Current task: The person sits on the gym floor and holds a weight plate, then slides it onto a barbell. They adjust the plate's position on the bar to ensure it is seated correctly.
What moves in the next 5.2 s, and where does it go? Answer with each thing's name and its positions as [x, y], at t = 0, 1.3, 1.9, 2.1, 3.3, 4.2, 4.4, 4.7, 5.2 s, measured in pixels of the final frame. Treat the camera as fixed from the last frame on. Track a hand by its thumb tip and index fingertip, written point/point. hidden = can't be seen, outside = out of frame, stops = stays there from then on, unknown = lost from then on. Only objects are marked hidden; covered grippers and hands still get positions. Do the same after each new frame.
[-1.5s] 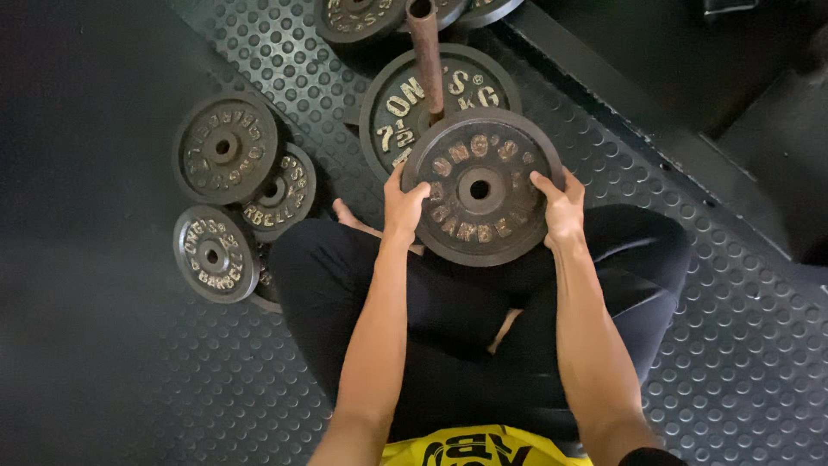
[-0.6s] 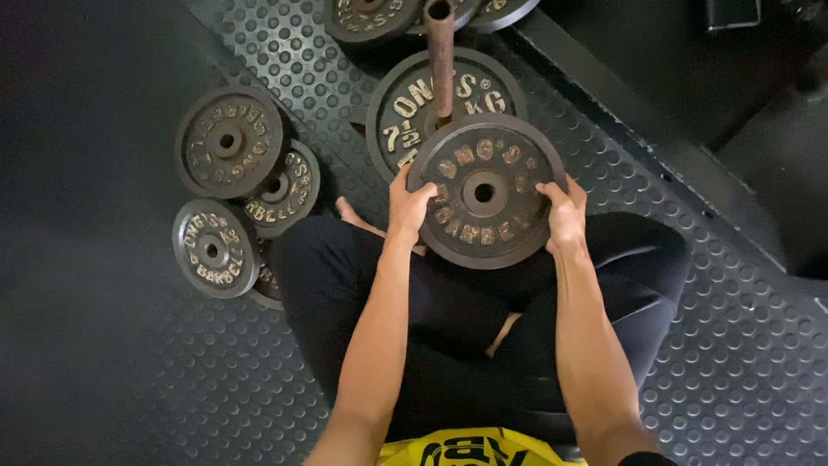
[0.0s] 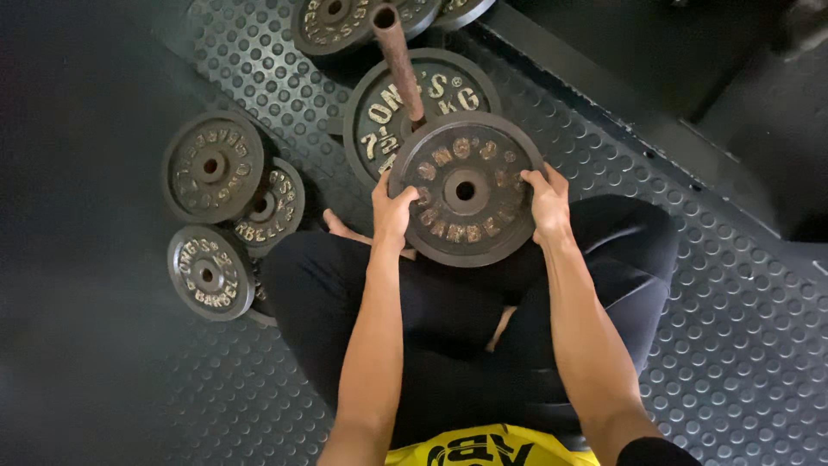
5 kg iron weight plate: [467, 189] [469, 188] [493, 167] [499, 158] [480, 176] [477, 181] [492, 184] [491, 175] [566, 166]
left hand: [420, 203]/[414, 183] [407, 175]/[407, 171] [452, 159]/[449, 125] [461, 148]/[454, 120] [404, 140]/[414, 131] [405, 152]/[422, 138] [419, 153]/[430, 134] [437, 167]/[439, 134] [551, 176]/[546, 123]
right hand: [524, 176]/[534, 165] [533, 160]/[535, 170] [574, 145]/[536, 138] [594, 152]/[550, 133] [588, 165]/[545, 156] [601, 164]/[533, 151] [619, 171]/[554, 155] [606, 161]/[550, 140] [649, 160]/[607, 127]

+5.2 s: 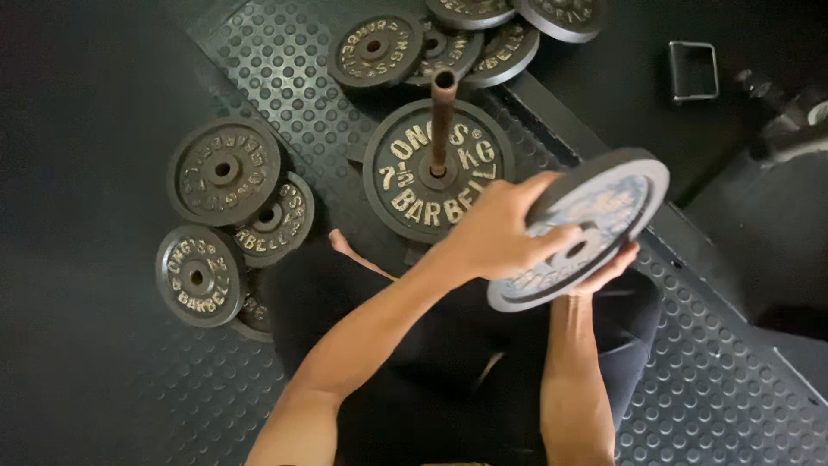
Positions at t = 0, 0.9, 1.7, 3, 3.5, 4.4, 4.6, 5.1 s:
5 kg iron weight plate: [580, 233] [484, 120] [436, 72] [444, 161] [441, 161] [443, 163] stops
left hand: [581, 246]/[577, 197] [366, 139]/[395, 109] [339, 88]/[353, 62] [388, 138]/[395, 139] [385, 135]/[396, 141] [384, 143]/[396, 147] [390, 141]/[398, 145] [394, 148]/[405, 153]
right hand: [648, 238]/[612, 201] [626, 98]/[612, 84] [535, 10]/[521, 1] [486, 141]/[499, 135] [487, 142]/[505, 140] [491, 195]/[495, 227] stops

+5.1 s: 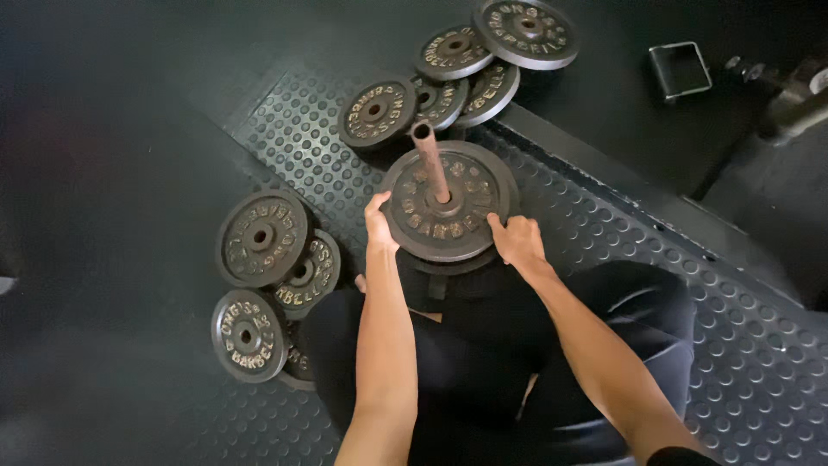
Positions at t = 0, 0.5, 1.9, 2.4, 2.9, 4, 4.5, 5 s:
left hand: [393, 192]/[405, 194] [395, 192]/[398, 209] [399, 200]/[381, 229] [404, 177]/[388, 168] [387, 181]/[379, 182] [398, 173]/[389, 167] [393, 188]/[379, 185] [395, 182]/[382, 176]
right hand: [491, 222]/[501, 249] [495, 225]/[506, 244] [494, 225]/[511, 246] [490, 199]/[510, 184] [480, 186]/[485, 169] [482, 185]/[489, 176] [463, 163]/[473, 156] [469, 171]/[476, 164]

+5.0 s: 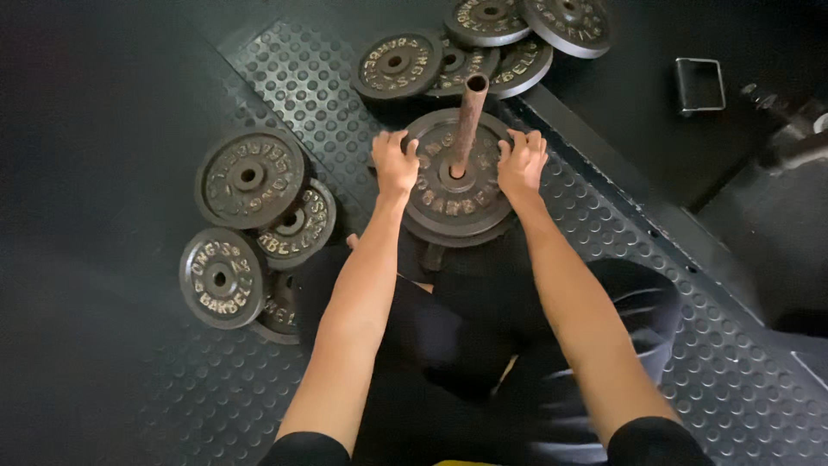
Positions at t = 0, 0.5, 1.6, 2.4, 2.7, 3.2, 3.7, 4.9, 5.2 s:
left hand: [422, 133]/[409, 125] [428, 122]/[417, 115] [427, 134]/[415, 125] [433, 121]/[425, 113] [421, 133]/[411, 126] [418, 137]/[404, 137] [425, 130]/[410, 124] [425, 133]/[409, 133] [416, 149]/[406, 133]
right hand: [499, 137]/[507, 131] [506, 151]/[515, 144] [504, 146]/[515, 140] [509, 152]/[520, 146] [501, 137]/[510, 131] [491, 128]/[502, 125] [500, 139]/[509, 131] [493, 125]/[504, 119] [497, 127]/[508, 122]

